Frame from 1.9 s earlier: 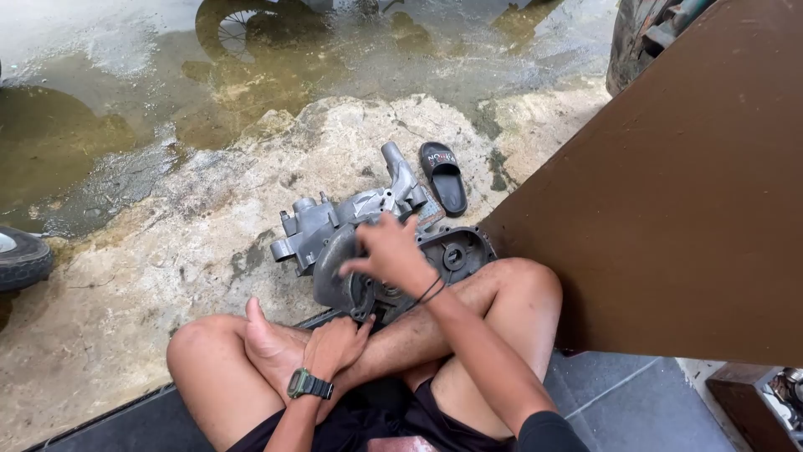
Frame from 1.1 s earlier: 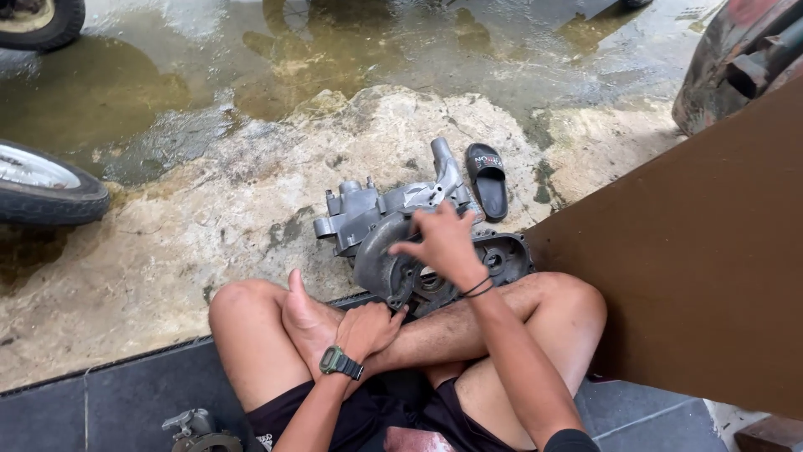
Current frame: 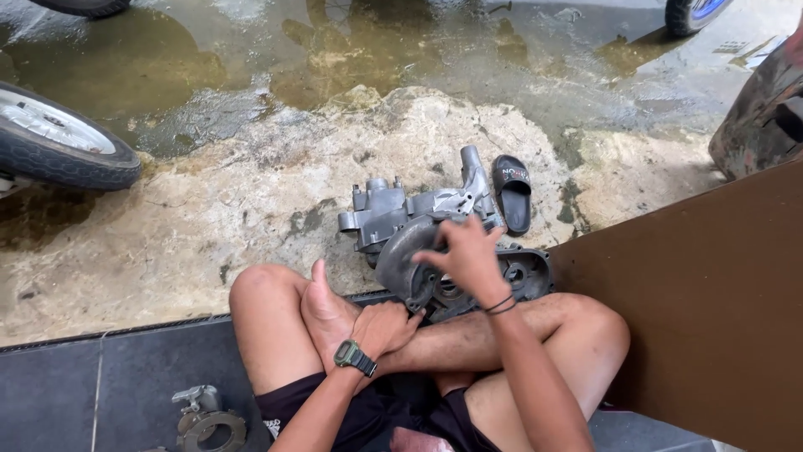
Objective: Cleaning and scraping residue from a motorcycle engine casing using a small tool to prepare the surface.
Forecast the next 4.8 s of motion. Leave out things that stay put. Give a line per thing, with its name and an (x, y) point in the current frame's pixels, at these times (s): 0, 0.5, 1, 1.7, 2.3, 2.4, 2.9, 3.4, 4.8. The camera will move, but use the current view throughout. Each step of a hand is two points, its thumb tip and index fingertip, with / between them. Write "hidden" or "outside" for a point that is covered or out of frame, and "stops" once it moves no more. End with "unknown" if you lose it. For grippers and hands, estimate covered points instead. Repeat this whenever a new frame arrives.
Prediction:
small dark scraping tool: (439, 241) (446, 243) (418, 284) (417, 287) (434, 261) (418, 278) (442, 245) (414, 271) (416, 266)
right hand: (414, 261)/(440, 247) (420, 261)/(445, 249) (400, 300)/(423, 282) (403, 303)/(426, 283) (410, 284)/(435, 265) (401, 300)/(427, 278) (419, 264)/(443, 248) (395, 290)/(419, 271) (395, 286)/(418, 267)

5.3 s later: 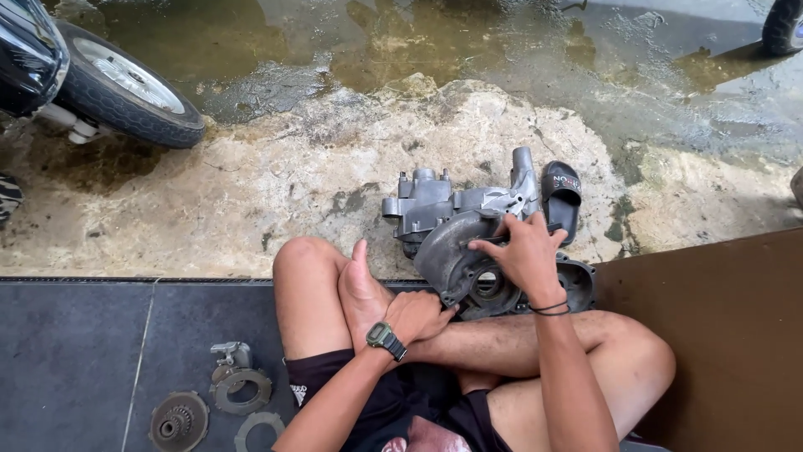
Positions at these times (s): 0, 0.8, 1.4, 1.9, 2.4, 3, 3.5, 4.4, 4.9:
small dark scraping tool: (498, 234) (493, 242) (489, 244) (482, 252) (456, 271) (468, 264) (472, 259) (478, 249) (468, 271)
right hand: (471, 246)/(500, 240) (466, 255)/(493, 246) (462, 253)/(490, 246) (457, 265)/(485, 256) (433, 287)/(458, 273) (445, 283)/(472, 269) (445, 275)/(474, 261) (451, 266)/(478, 252) (448, 281)/(475, 269)

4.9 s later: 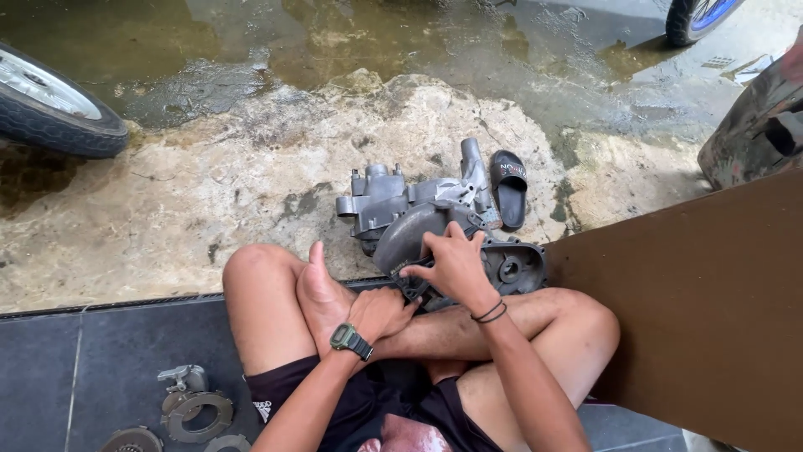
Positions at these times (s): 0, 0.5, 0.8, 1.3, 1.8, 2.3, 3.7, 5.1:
small dark scraping tool: (422, 262) (450, 230) (441, 241) (444, 245) (456, 243) (427, 268) (437, 233) (424, 238)
right hand: (404, 274)/(429, 259) (427, 247)/(453, 234) (416, 259)/(441, 247) (417, 264)/(444, 249) (428, 262)/(460, 253) (406, 283)/(434, 268) (413, 250)/(438, 234) (398, 256)/(424, 239)

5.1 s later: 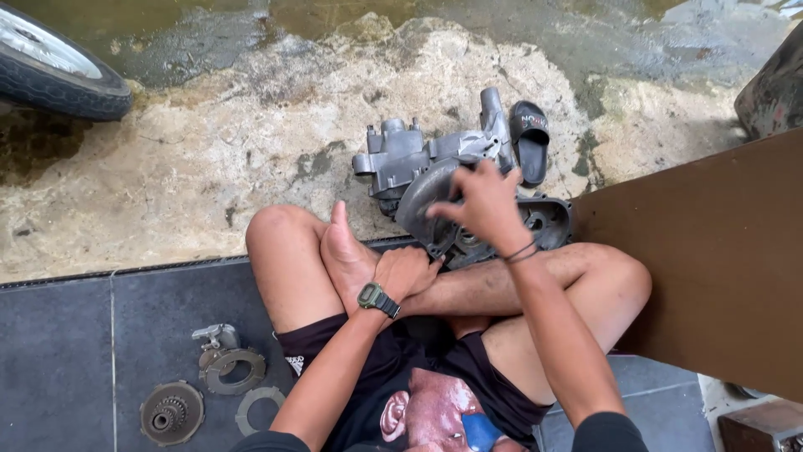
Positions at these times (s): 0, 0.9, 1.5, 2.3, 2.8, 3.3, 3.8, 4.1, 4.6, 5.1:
small dark scraping tool: (454, 195) (463, 177) (449, 193) (495, 194) (467, 214) (468, 219) (450, 229) (456, 228) (443, 237) (440, 238)
right hand: (428, 213)/(454, 196) (437, 197)/(466, 179) (422, 210)/(452, 195) (499, 194)/(491, 201) (463, 218)/(460, 222) (464, 221)/(465, 226) (445, 233)/(447, 243) (450, 231)/(458, 241) (438, 243)/(453, 248) (441, 246)/(455, 250)

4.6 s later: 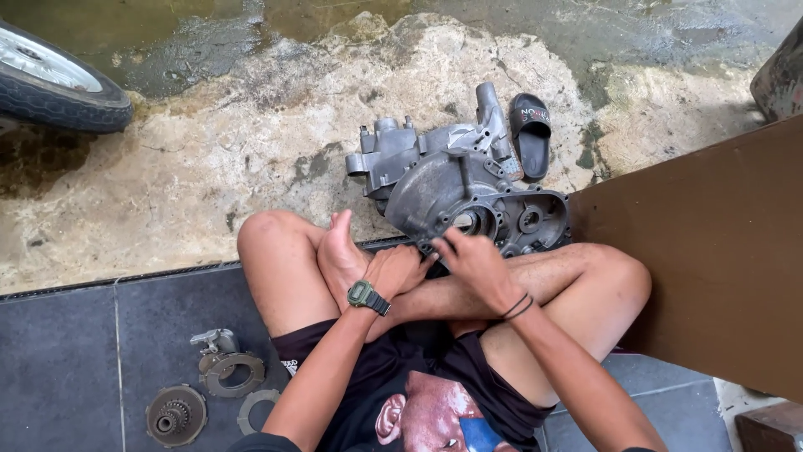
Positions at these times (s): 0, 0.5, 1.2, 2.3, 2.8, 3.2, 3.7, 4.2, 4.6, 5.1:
small dark scraping tool: (438, 237) (436, 239) (433, 234) (433, 220) (438, 205) (441, 202) (477, 159) (436, 177) (432, 191) (435, 177)
left hand: (435, 256)/(409, 271) (435, 256)/(408, 273) (435, 260)/(411, 272) (441, 256)/(418, 270) (442, 254)/(417, 269) (441, 255)/(416, 270) (450, 246)/(416, 276) (446, 247)/(413, 277) (441, 242)/(413, 279) (444, 249)/(412, 279)
right hand: (433, 244)/(449, 249) (437, 247)/(452, 250) (426, 244)/(443, 249) (430, 227)/(449, 232) (440, 213)/(457, 220) (439, 202)/(462, 216) (457, 163)/(487, 171) (418, 188)/(446, 183) (410, 200)/(438, 192) (421, 190)/(445, 175)

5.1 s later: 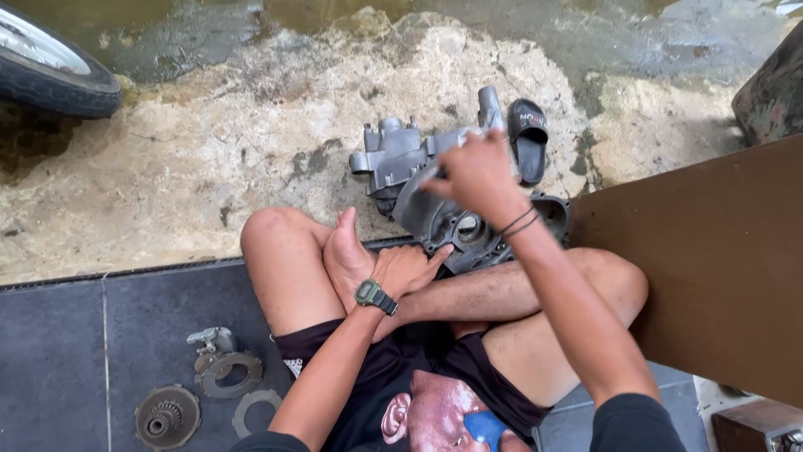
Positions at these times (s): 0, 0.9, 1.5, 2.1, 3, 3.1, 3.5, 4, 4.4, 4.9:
small dark scraping tool: (440, 173) (460, 168) (459, 182) (457, 199) (436, 217) (453, 197) (449, 187) (422, 218) (434, 202) (443, 189)
left hand: (448, 246)/(414, 276) (439, 256)/(413, 272) (439, 259)/(412, 271) (430, 260)/(415, 256) (434, 251)/(407, 270) (434, 250)/(407, 271) (433, 248)/(402, 271) (422, 257)/(403, 266) stops
right hand: (426, 186)/(451, 172) (443, 183)/(460, 172) (441, 197)/(459, 186) (439, 224)/(461, 198) (422, 235)/(443, 212) (430, 218)/(458, 197) (426, 207)/(452, 188) (411, 236)/(432, 211) (417, 224)/(442, 201) (419, 210)/(448, 187)

